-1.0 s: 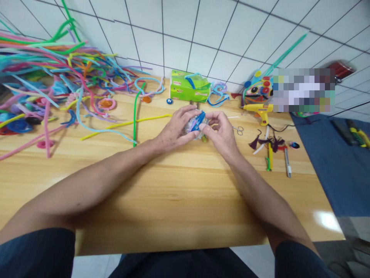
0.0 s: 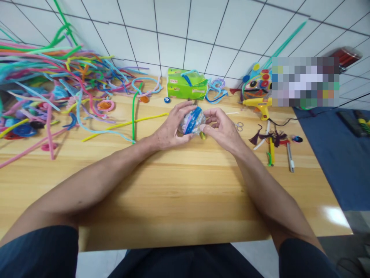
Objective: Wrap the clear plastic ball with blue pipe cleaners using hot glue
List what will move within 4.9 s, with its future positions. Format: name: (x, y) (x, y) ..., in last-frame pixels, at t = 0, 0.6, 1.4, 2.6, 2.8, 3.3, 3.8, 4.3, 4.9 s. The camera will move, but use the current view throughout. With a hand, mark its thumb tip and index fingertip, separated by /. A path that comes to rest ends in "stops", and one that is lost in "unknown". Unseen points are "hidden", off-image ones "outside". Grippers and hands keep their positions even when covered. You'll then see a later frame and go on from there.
light blue pipe cleaner: (193, 73) (193, 73) (193, 73) hidden hidden hidden hidden (219, 56) (271, 79)
light blue pipe cleaner: (212, 85) (212, 85) (212, 85) hidden hidden hidden hidden (236, 56) (326, 55)
light purple pipe cleaner: (218, 83) (218, 83) (218, 83) (218, 83) (218, 83) (218, 83) (228, 73) (241, 59) (299, 69)
left hand: (194, 138)/(198, 108) (195, 138)/(197, 109) (196, 139)/(192, 103) (240, 208)/(235, 172) (231, 182)/(206, 180) (243, 242)/(245, 202) (227, 195)/(221, 184) (226, 188)/(223, 181) (224, 164)/(227, 161)

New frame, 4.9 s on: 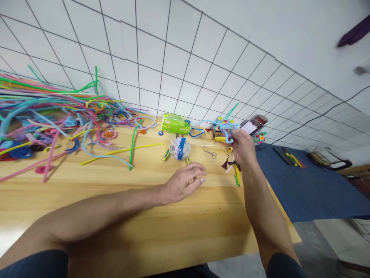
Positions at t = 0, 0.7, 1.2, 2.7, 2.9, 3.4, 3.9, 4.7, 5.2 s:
light blue pipe cleaner: (224, 130) (186, 79) (176, 86) (182, 208) stops
light blue pipe cleaner: (227, 134) (218, 141) (199, 140) (199, 140) (199, 140) (199, 140) (206, 140) (205, 149) (195, 149)
light purple pipe cleaner: (229, 131) (221, 140) (197, 138) (197, 138) (197, 138) (197, 138) (213, 130) (218, 140) (213, 147)
dark and light blue twisted pipe cleaners: (197, 133) (197, 133) hidden (199, 129) (217, 114) (202, 177) stops
left hand: (203, 180)/(205, 179) (182, 95)/(184, 98) (178, 92)/(179, 94) (190, 197)/(191, 194) (191, 187)/(191, 189) (194, 191)/(193, 193) (199, 184)/(196, 186) (202, 136)/(193, 145) (195, 136)/(188, 143)
right hand: (230, 129)/(232, 136) (219, 138)/(220, 142) (188, 125)/(189, 114) (205, 126)/(204, 126) (224, 114)/(222, 114) (201, 151)/(200, 151) (214, 131)/(212, 137) (214, 141)/(215, 150) (206, 143)/(209, 128)

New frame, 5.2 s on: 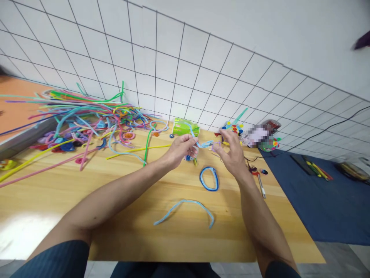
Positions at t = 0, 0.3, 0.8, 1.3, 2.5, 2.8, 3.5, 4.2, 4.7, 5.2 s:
light blue pipe cleaner: (199, 144) (196, 141) (186, 137) (205, 157) (192, 196) (192, 196) (189, 199) stops
light purple pipe cleaner: (216, 145) (205, 147) (198, 152) (216, 150) (214, 149) (213, 148) (223, 139) (223, 127) (201, 131) (165, 113)
left hand: (202, 137)/(195, 143) (199, 135)/(193, 141) (187, 126)/(182, 133) (208, 164)/(202, 163) (186, 212)/(196, 200) (193, 196)/(196, 193) (216, 166)/(214, 172) (201, 151)/(197, 157) (170, 100)/(168, 107) (145, 84)/(148, 93)
right hand: (212, 144)/(215, 131) (205, 141)/(204, 147) (201, 150)/(204, 155) (230, 140)/(232, 138) (216, 153)/(214, 151) (214, 148)/(214, 150) (222, 144)/(223, 144) (221, 125)/(218, 131) (205, 133)/(206, 133) (168, 119)/(170, 122)

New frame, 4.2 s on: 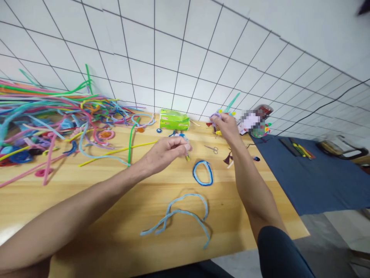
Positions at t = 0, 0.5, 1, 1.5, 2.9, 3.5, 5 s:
light purple pipe cleaner: (215, 117) (192, 122) (142, 105) (154, 111) (175, 125) (171, 133) (206, 137)
left hand: (191, 148)/(188, 155) (142, 86)/(143, 96) (101, 63)/(108, 76) (175, 125)/(168, 128) (169, 120)/(162, 133) (169, 120)/(162, 132) unknown
right hand: (213, 114)/(210, 121) (197, 124)/(197, 124) (151, 111)/(154, 115) (172, 111)/(176, 116) (197, 106)/(195, 121) (186, 116)/(188, 132) (229, 121)/(227, 132)

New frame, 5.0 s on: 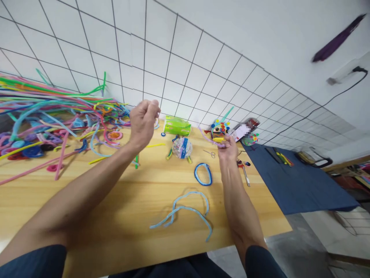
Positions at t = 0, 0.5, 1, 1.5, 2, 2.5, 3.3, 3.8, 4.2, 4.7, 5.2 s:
light purple pipe cleaner: (209, 140) (216, 150) (214, 156) (201, 167) (180, 179) (188, 190) (195, 178) stops
dark and light blue twisted pipe cleaners: (203, 175) (203, 175) (203, 175) (203, 175) (202, 173) (213, 168) (212, 156) (208, 156) (201, 156) stops
right hand: (227, 129)/(225, 137) (231, 133)/(224, 140) (226, 135)/(228, 136) (215, 147)/(217, 149) (207, 168)/(210, 166) (216, 163)/(216, 167) (214, 147)/(212, 152) (210, 146)/(206, 147) (203, 148)/(200, 155) (204, 147)/(201, 152) (199, 151)/(194, 158)

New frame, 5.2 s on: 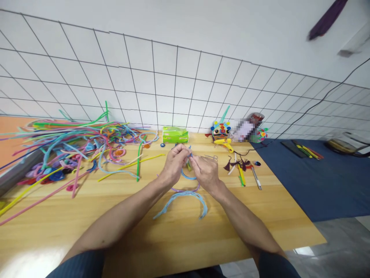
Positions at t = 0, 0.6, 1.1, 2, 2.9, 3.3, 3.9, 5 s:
dark and light blue twisted pipe cleaners: (190, 164) (197, 160) (192, 169) (186, 165) (226, 153) (212, 154) (207, 151) (203, 159)
left hand: (189, 148)/(184, 152) (192, 145)/(186, 148) (194, 147)/(191, 156) (178, 134)/(176, 139) (225, 159)/(224, 160) (214, 138)/(213, 146) (201, 133)/(203, 138) (173, 123)/(175, 125)
right hand: (190, 160)/(188, 167) (227, 134)/(215, 141) (194, 154)/(196, 164) (197, 154)/(194, 161) (245, 135)/(243, 139) (230, 133)/(230, 138) (219, 138)/(213, 142) (234, 133)/(236, 137)

